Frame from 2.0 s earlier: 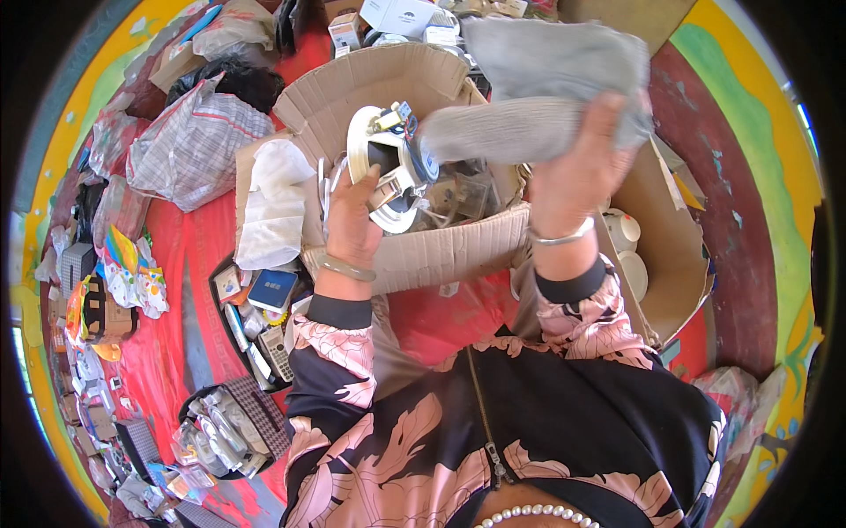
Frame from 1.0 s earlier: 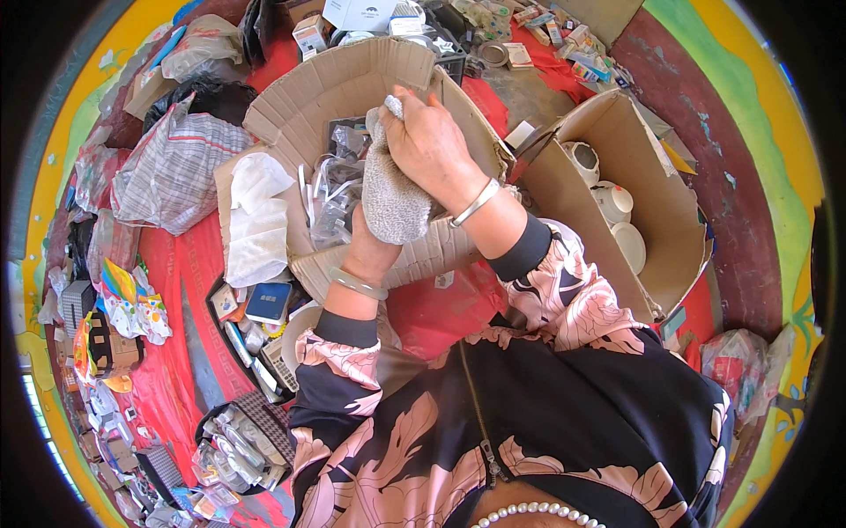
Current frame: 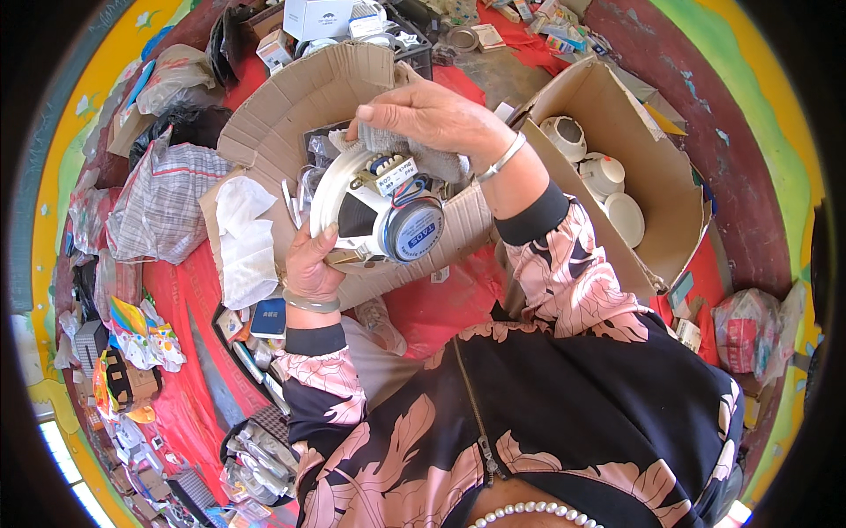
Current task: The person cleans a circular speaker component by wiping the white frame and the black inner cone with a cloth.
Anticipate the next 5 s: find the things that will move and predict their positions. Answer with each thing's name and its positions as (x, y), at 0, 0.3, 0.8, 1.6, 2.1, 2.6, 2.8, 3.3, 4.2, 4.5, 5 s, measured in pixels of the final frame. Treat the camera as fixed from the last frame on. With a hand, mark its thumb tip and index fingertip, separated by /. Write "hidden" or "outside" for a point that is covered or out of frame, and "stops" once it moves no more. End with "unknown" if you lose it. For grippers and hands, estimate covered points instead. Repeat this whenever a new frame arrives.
round white speaker: (374, 205) (381, 205) (344, 187) (290, 172) (276, 174) (281, 168) (281, 169) (294, 161) (278, 176) (286, 164) (340, 134)
gray cloth: (412, 148) (417, 148) (425, 137) (354, 151) (344, 124) (329, 226) (392, 128) (364, 136) (362, 172) (357, 122) (341, 164)
left hand: (329, 229)/(334, 195) (338, 229)/(343, 198) (274, 231)/(286, 194) (232, 219)/(243, 183) (235, 211)/(243, 178) (236, 205)/(262, 165) (231, 213)/(237, 179) (241, 208)/(247, 173) (244, 202)/(250, 170) (276, 192)/(267, 163) (320, 196)/(326, 168)
right hand: (366, 131)/(359, 133) (384, 151)/(360, 143) (397, 116)/(379, 107) (337, 124)/(333, 106) (358, 100)/(364, 74) (312, 264)/(304, 259) (397, 72)/(387, 59) (363, 129)/(356, 118) (360, 221)/(352, 215) (381, 81)/(379, 60) (309, 211)/(292, 180)

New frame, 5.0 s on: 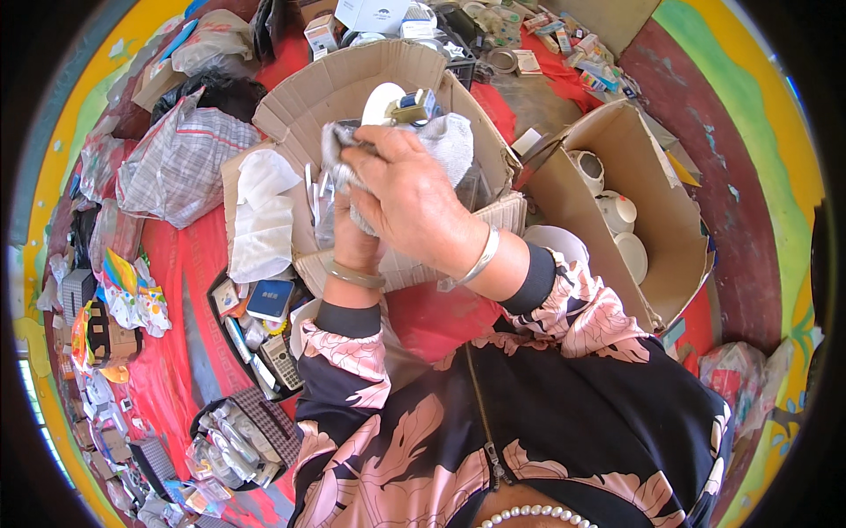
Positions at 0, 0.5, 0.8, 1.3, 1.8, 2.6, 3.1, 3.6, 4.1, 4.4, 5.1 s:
round white speaker: (394, 125) (383, 153) (379, 158) (306, 169) (397, 275) (251, 254) (204, 313) (221, 287) (237, 272) (313, 236) (419, 157)
gray cloth: (403, 152) (500, 69) (482, 92) (513, 200) (388, 209) (438, 183) (472, 250) stops
white wipe: (266, 189) (266, 189) (266, 189) (266, 189) (266, 189) (266, 189) (266, 189) (266, 189) (259, 163) (367, 297) (475, 107)
left hand: (364, 181)/(372, 156) (374, 189)/(359, 154) (356, 190)/(341, 155) (280, 214)/(262, 173) (389, 291)/(386, 253) (223, 299)/(220, 263) (197, 364)/(187, 333) (216, 353)/(203, 318) (229, 319)/(213, 283) (317, 284)/(298, 233) (412, 199)/(397, 161)
right hand: (359, 192)/(349, 157) (537, 48)/(519, 35) (530, 59)/(515, 55) (555, 149)/(539, 154) (410, 265)/(388, 239) (517, 184)/(504, 187) (392, 207)/(388, 189) (286, 166)/(295, 167) (315, 100)/(299, 101) (353, 252)/(339, 183) (452, 83)/(441, 74)

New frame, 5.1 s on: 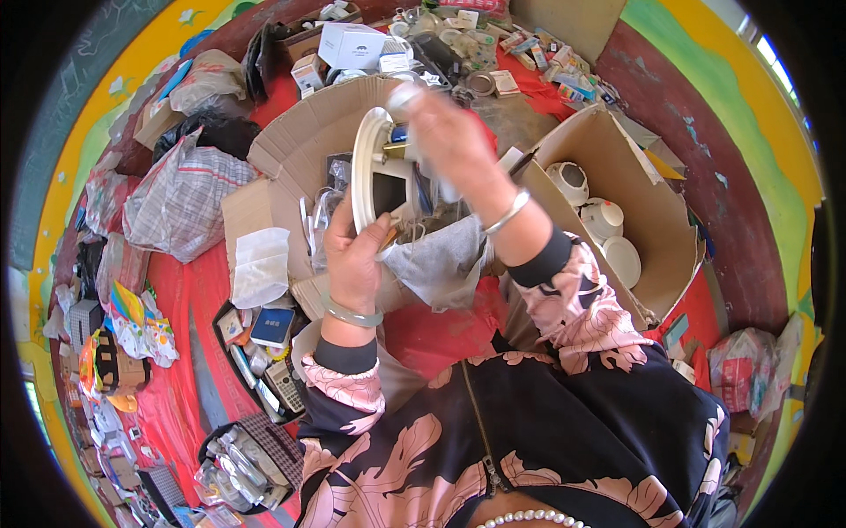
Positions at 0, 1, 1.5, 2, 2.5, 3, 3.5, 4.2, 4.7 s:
round white speaker: (387, 182) (378, 212) (411, 241) (398, 227) (378, 217) (417, 248) (329, 204) (344, 201) (328, 199)
white wipe: (420, 132) (435, 117) (414, 188) (448, 178) (458, 189) (425, 208) (466, 134) (398, 126) (383, 144)
left hand: (383, 219)/(369, 187) (337, 258)/(336, 208) (374, 267)/(377, 227) (347, 267)/(350, 215) (326, 270)/(331, 216) (375, 274)/(379, 233) (272, 279)/(282, 226) (287, 263)/(295, 214) (270, 259)/(283, 211)
right hand: (407, 114)/(400, 107) (430, 94)/(434, 75) (408, 195)/(397, 187) (411, 167)/(403, 161) (414, 153)/(413, 160) (396, 209)/(407, 204) (497, 92)/(473, 93) (406, 118)/(389, 113) (383, 138)/(370, 140)

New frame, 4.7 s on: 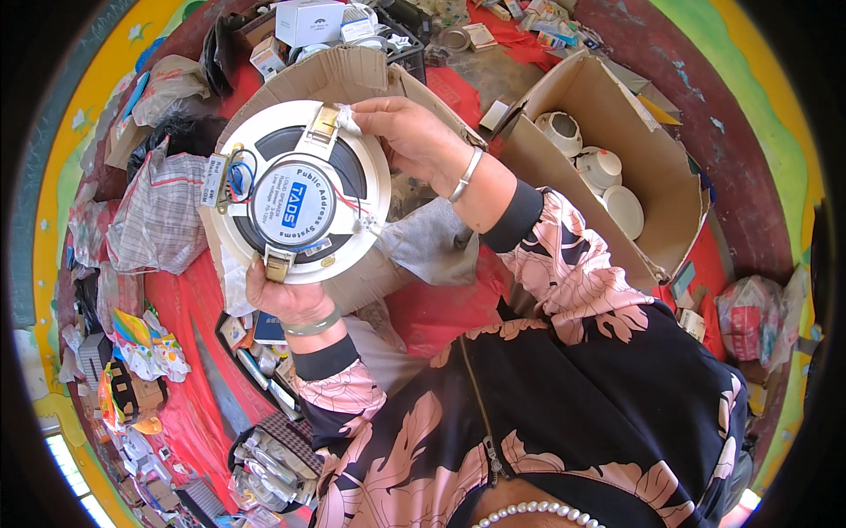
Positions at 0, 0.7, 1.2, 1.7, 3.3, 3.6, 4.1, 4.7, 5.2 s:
round white speaker: (299, 193) (245, 193) (277, 191) (251, 198) (286, 193) (291, 184) (339, 175) (391, 191) (379, 203)
white wipe: (349, 121) (315, 204) (314, 103) (337, 116) (289, 209) (294, 210) (305, 215) (383, 108) (421, 121)
left hand: (248, 272)/(253, 217) (220, 269)/(218, 224) (239, 272)/(234, 221) (222, 253)/(221, 220) (251, 226)/(266, 187) (262, 220)/(279, 186) (349, 230)/(326, 187) (387, 246)/(369, 187) (346, 271)/(343, 200)
right hand: (347, 115)/(334, 120) (321, 208)/(307, 214) (338, 111)/(324, 91) (364, 106)/(350, 94) (317, 198)/(291, 189) (315, 208)/(289, 200) (338, 210)/(320, 205) (403, 100)/(401, 92) (427, 133)/(412, 121)

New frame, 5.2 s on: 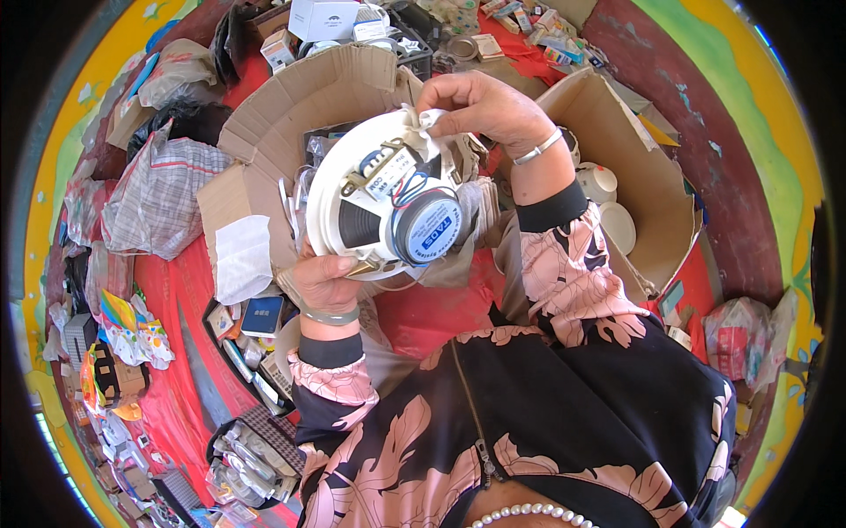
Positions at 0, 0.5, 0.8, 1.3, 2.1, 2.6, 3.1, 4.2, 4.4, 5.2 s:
round white speaker: (381, 198) (403, 232) (404, 238) (350, 198) (318, 186) (317, 189) (293, 175) (362, 169) (321, 171) (384, 189)
white wipe: (428, 121) (398, 172) (408, 187) (412, 128) (357, 111) (314, 183) (386, 179) (406, 211) (411, 219) (369, 108)
left hand: (343, 262)/(345, 193) (363, 270)/(371, 217) (359, 278)/(367, 226) (294, 270)/(294, 207) (267, 246)/(273, 201) (278, 219)/(284, 194) (250, 227)/(256, 195) (287, 213)/(330, 176) (276, 227)/(293, 183) (362, 241)/(351, 189)
right hand: (434, 133)/(420, 121) (416, 177)/(406, 170) (430, 183)/(415, 182) (419, 120)/(406, 109) (370, 106)/(353, 94) (346, 159)/(323, 149) (366, 127)/(350, 149) (371, 246)/(374, 234) (375, 170)/(372, 157) (388, 107)/(373, 89)

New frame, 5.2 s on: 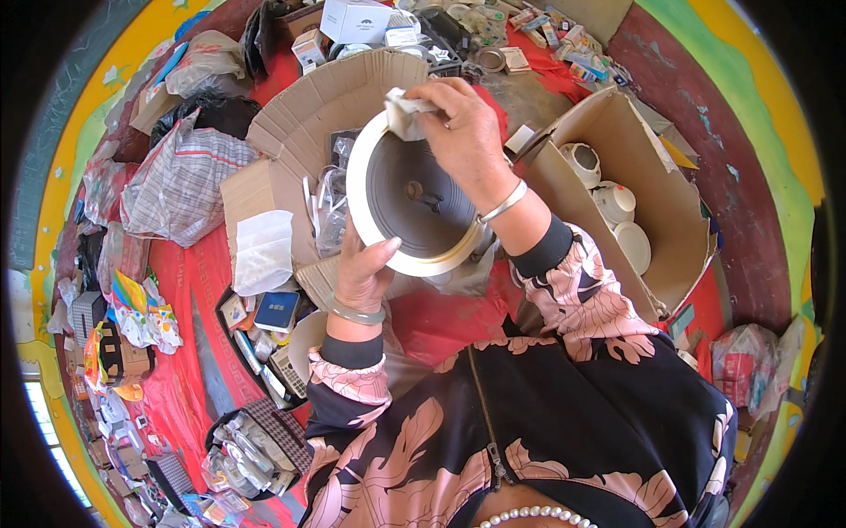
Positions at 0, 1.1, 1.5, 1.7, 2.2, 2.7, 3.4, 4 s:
round white speaker: (415, 193) (357, 174) (336, 174) (328, 174) (335, 170) (378, 167) (369, 177) (393, 176)
white wipe: (407, 114) (429, 132) (389, 130) (387, 140) (327, 234) (311, 226) (407, 109) (348, 205)
left hand: (390, 241)/(382, 190) (324, 219)/(321, 184) (300, 226)/(298, 190) (291, 226)/(290, 188) (280, 245)/(313, 190) (323, 256)/(339, 185) (330, 228)/(331, 185) (364, 228)/(351, 179)
right hand: (426, 114)/(412, 95) (450, 122)/(432, 108) (425, 141)/(394, 123) (419, 157)/(391, 141) (365, 253)/(337, 245) (332, 222)/(313, 217) (421, 87)/(415, 73) (357, 193)/(341, 184)

